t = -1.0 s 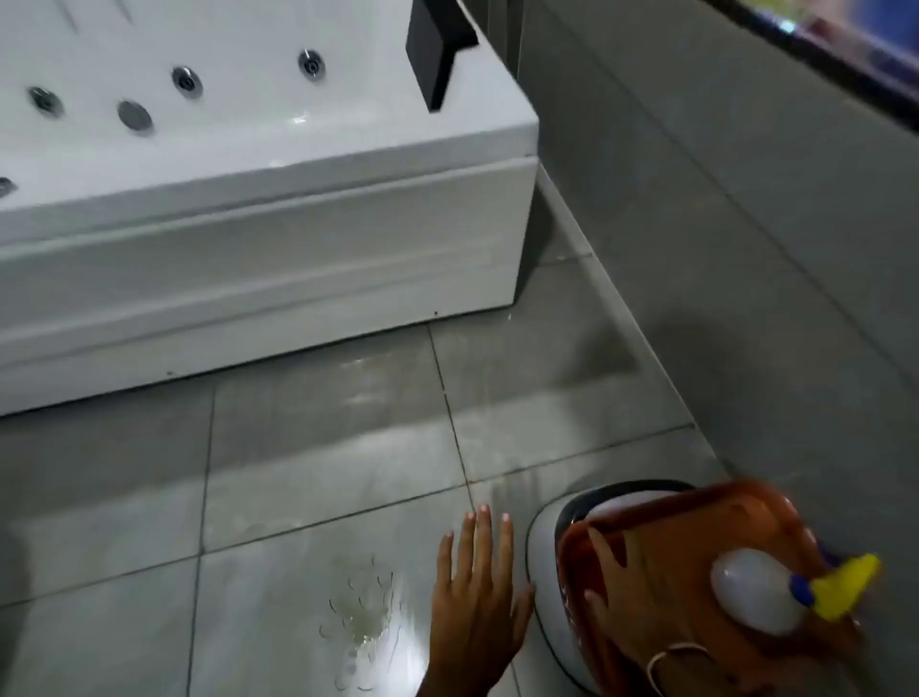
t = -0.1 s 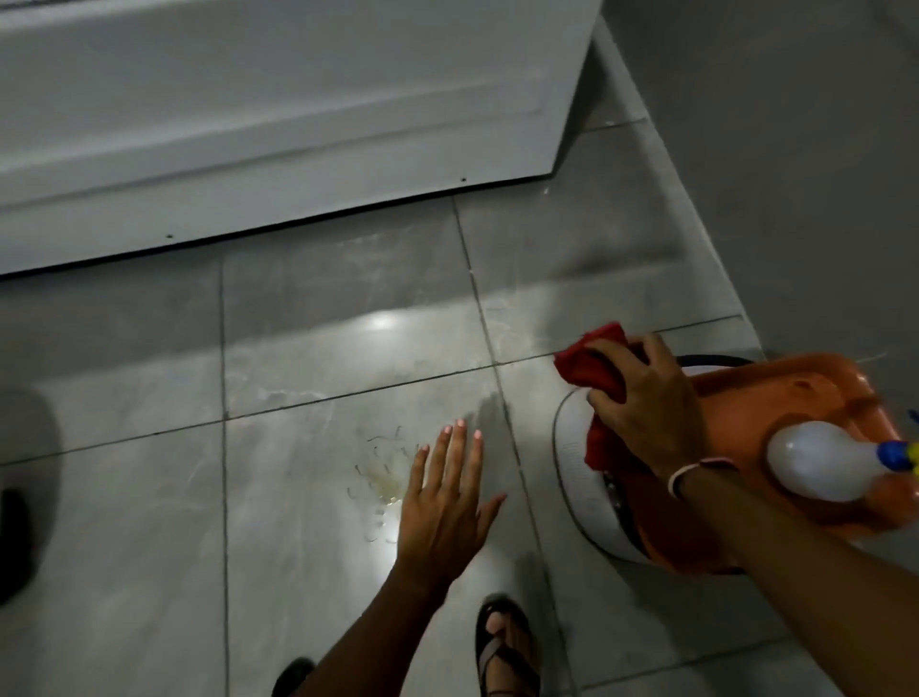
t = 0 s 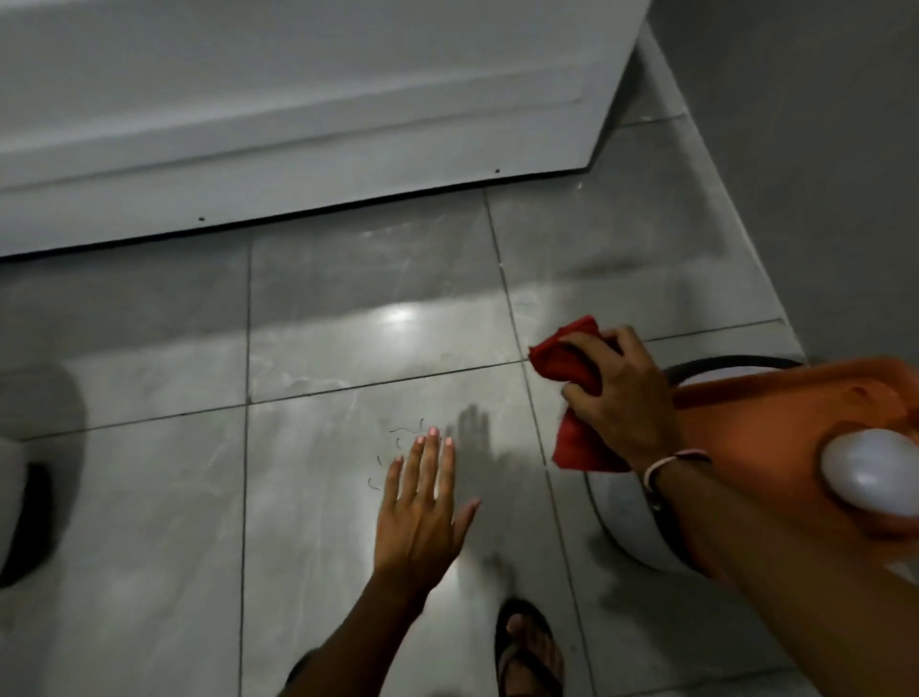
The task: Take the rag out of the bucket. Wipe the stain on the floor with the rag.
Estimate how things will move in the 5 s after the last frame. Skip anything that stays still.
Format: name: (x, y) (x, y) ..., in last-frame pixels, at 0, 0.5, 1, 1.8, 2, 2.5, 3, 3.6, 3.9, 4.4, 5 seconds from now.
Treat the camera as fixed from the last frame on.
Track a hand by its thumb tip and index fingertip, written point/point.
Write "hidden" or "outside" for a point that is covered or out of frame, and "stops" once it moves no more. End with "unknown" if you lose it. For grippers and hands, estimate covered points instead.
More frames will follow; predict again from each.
red rag: (577, 388) (477, 463) (358, 498) (403, 571) (439, 450) (430, 513) (387, 623) (366, 551) (397, 407) (415, 470) (407, 440)
left hand: (475, 495)/(442, 447) (323, 545)/(306, 516) (313, 542)/(303, 512) (311, 542)/(300, 512) (312, 542)/(300, 511) (311, 541)/(299, 511) (293, 542)/(270, 517) stops
right hand: (563, 388)/(572, 339) (465, 474)/(480, 439) (364, 529)/(350, 495) (422, 590)/(394, 569) (443, 466)/(432, 435) (446, 523)/(419, 507) (404, 641)/(370, 630) (383, 578)/(358, 559) (383, 424)/(389, 392) (427, 490)/(412, 467) (418, 459)/(405, 436)

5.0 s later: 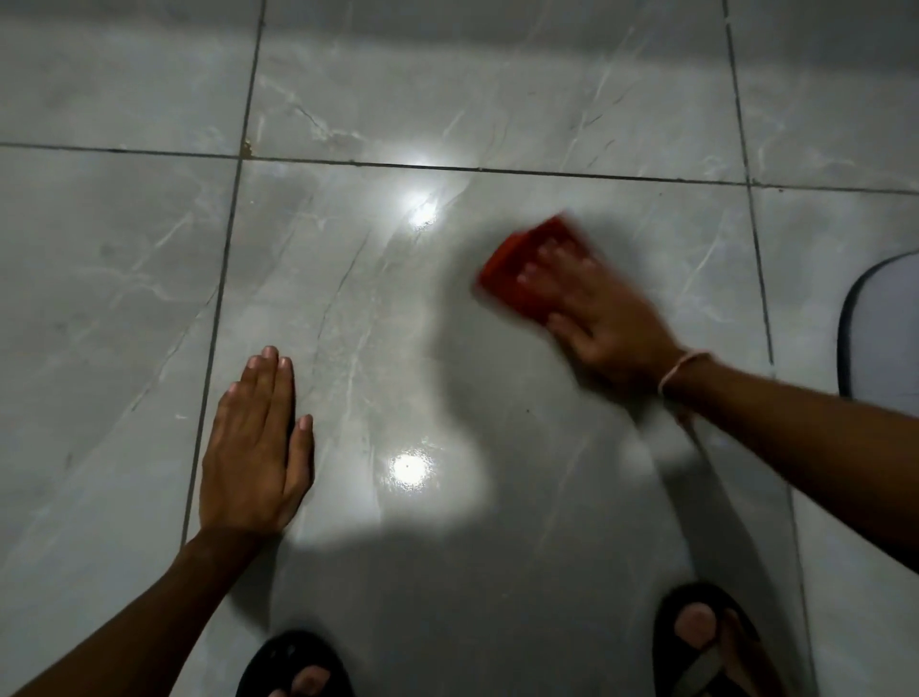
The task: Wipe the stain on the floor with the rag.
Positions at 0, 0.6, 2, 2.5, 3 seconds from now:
red rag: (537, 273) (441, 190) (607, 368) (492, 521) (417, 355)
right hand: (548, 312)/(533, 267) (443, 222)/(433, 178) (608, 412)/(599, 353) (525, 573)/(484, 523) (436, 411)/(407, 359)

